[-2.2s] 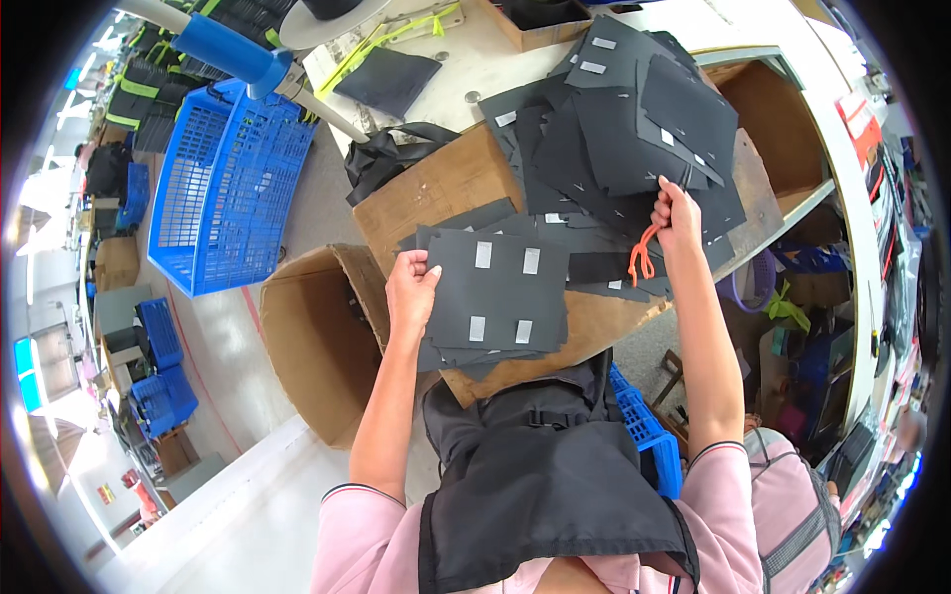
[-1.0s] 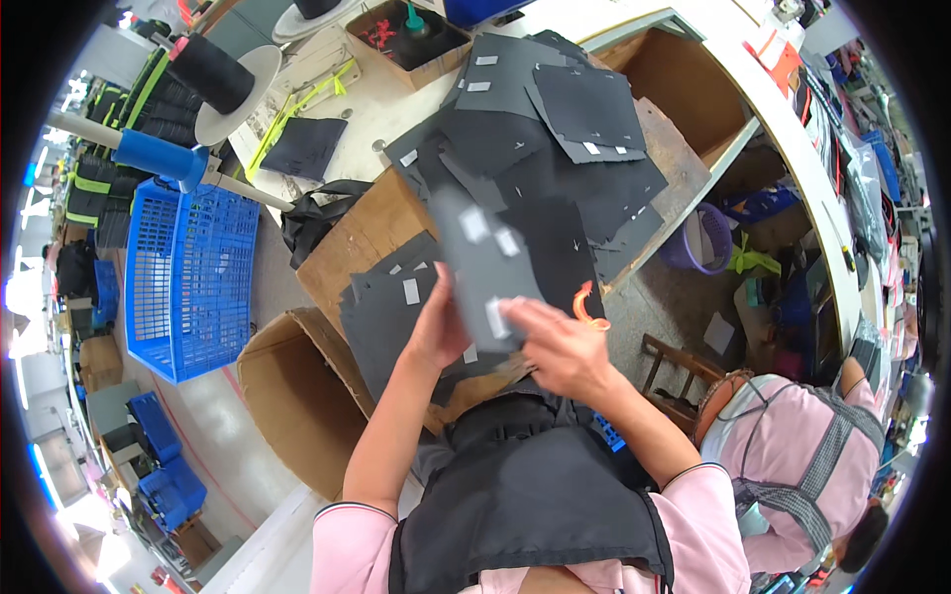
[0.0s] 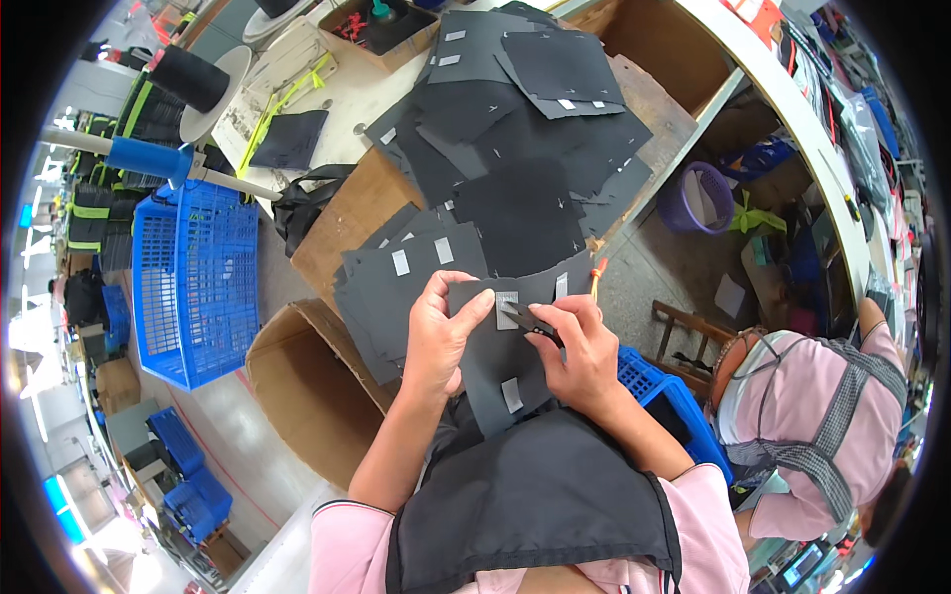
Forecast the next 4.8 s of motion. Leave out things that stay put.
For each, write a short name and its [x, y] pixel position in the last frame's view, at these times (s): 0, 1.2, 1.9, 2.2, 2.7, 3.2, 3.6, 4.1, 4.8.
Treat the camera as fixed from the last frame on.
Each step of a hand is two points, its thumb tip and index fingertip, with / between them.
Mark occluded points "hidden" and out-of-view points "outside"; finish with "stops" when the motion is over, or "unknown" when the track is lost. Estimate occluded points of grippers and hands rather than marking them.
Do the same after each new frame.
dark gray fabric panel with four silver tabs: [513, 347] [521, 375] [511, 384] [508, 387] [501, 369] [498, 284] [526, 381] [519, 378] [514, 378]
thread snips with orange cord: [535, 325] [591, 306] [569, 345] [577, 347] [580, 330] [590, 288] [556, 327] [556, 355] [546, 353]
left hand: [494, 295]/[479, 280] [502, 310]/[501, 309] [526, 336]/[527, 328] [525, 340]/[526, 331] [508, 308]/[504, 299] [412, 301]/[406, 274] [530, 331]/[524, 311] [519, 317]/[521, 327] [512, 316]/[514, 325]
right hand: [537, 335]/[540, 308] [569, 326]/[579, 319] [572, 354]/[576, 328] [575, 356]/[575, 335] [568, 333]/[572, 312] [564, 297]/[563, 290] [540, 343]/[537, 310] [563, 368]/[569, 343] [547, 366]/[555, 341]

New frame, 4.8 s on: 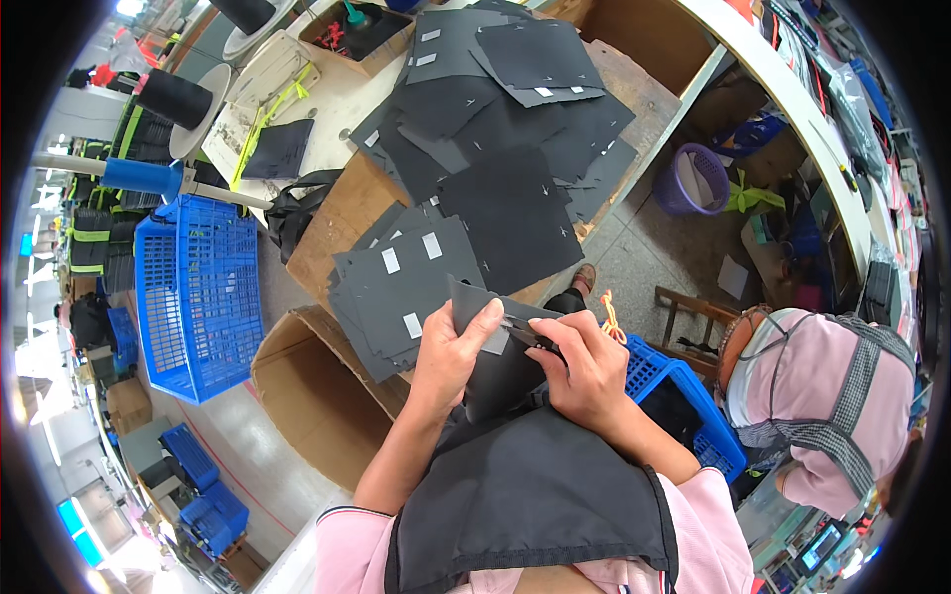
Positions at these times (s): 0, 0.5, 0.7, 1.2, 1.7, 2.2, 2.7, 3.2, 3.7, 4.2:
dark gray fabric panel with four silver tabs: [499, 364] [504, 357] [507, 359] [508, 361] [508, 361] [409, 315] [411, 302] [400, 302] stops
dark gray fabric panel with four silver tabs: [510, 217] [510, 217] [510, 217] [510, 217] [510, 217] [510, 217] [516, 206] [490, 279] [518, 311] [500, 361]
thread snips with orange cord: [532, 337] [587, 328] [583, 324] [575, 332] [536, 330] [563, 221] [587, 214] [512, 364] [558, 319] [568, 334]
left hand: [494, 301]/[498, 311] [490, 302]/[494, 314] [487, 299]/[495, 315] [503, 315]/[504, 316] [500, 314]/[501, 311] [375, 278]/[352, 279] [367, 274]/[334, 272] [452, 264]/[468, 260] [507, 295]/[507, 291] [516, 303]/[506, 326]
right hand: [535, 351]/[540, 324] [571, 336]/[586, 304] [559, 336]/[574, 328] [552, 339]/[566, 306] [545, 338]/[544, 318] [549, 235]/[575, 216] [572, 215]/[588, 212] [513, 358]/[515, 357] [542, 315]/[530, 279] [568, 346]/[573, 321]

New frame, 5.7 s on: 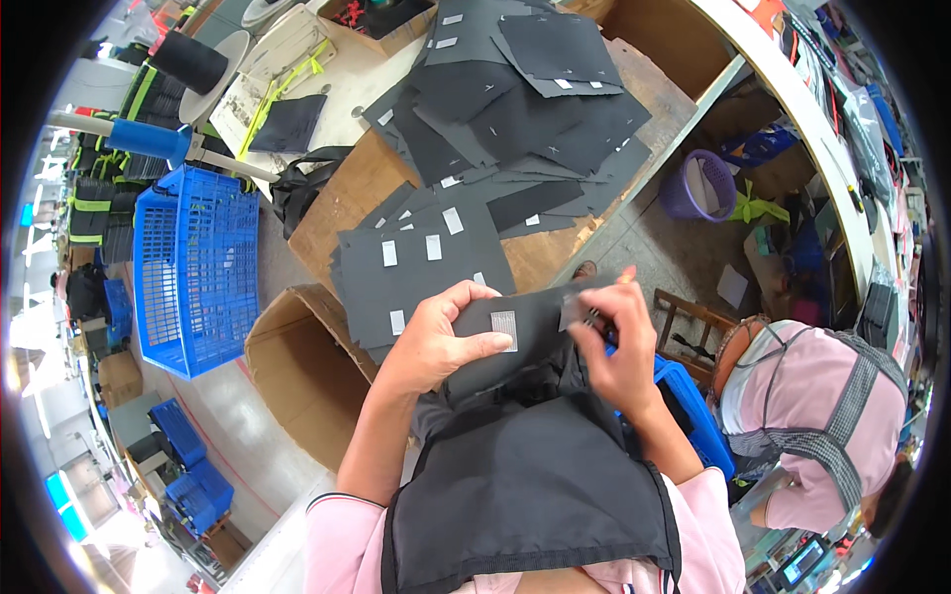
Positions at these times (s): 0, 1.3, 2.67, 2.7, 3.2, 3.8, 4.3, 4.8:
dark gray fabric panel with four silver tabs: [513, 345] [463, 290] [521, 334] [521, 334] [513, 336] [518, 338] [516, 339] [523, 327]
thread snips with orange cord: [593, 318] [592, 269] [568, 304] [568, 303] [575, 305] [577, 321] [574, 323] [616, 303]
left hand: [512, 339]/[502, 307] [460, 362]/[455, 314] [531, 286]/[528, 291] [532, 287]/[528, 292] [528, 294]/[523, 302] [529, 293]/[527, 302] [525, 294]/[525, 301] [514, 302]/[515, 309]
right hand: [576, 324]/[588, 298] [562, 280]/[553, 257] [580, 317]/[582, 294] [580, 318]/[581, 296] [604, 323]/[591, 299] [581, 333]/[590, 307] [580, 334]/[585, 311] [592, 310]/[598, 255]

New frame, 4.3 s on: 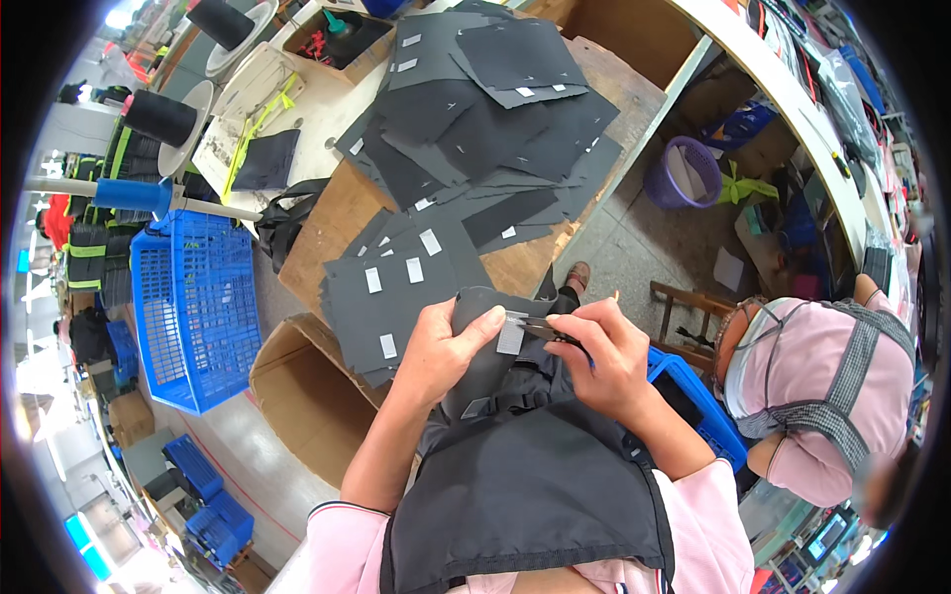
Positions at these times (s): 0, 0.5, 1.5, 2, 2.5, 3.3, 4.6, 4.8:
dark gray fabric panel with four silver tabs: [484, 356] [491, 343] [510, 367] [401, 306] [390, 302] stops
dark gray fabric panel with four silver tabs: [519, 53] [519, 53] [519, 53] [519, 53] [519, 45] [468, 315] [477, 342] [476, 340]
thread snips with orange cord: [548, 333] [589, 308] [544, 330] [569, 188] [529, 91] [550, 266] [538, 304] [543, 311]
left hand: [497, 309]/[500, 316] [488, 318]/[491, 324] [500, 319]/[500, 319] [360, 301]/[334, 288] [365, 293]/[324, 265] [496, 285]/[497, 273] [495, 305]/[500, 300] [496, 302]/[500, 298]
right hand: [557, 342]/[558, 320] [567, 318]/[566, 263] [548, 342]/[549, 320] [553, 193]/[563, 181] [541, 93]/[533, 80] [524, 277]/[525, 261] [552, 317]/[547, 294] [560, 327]/[555, 303]

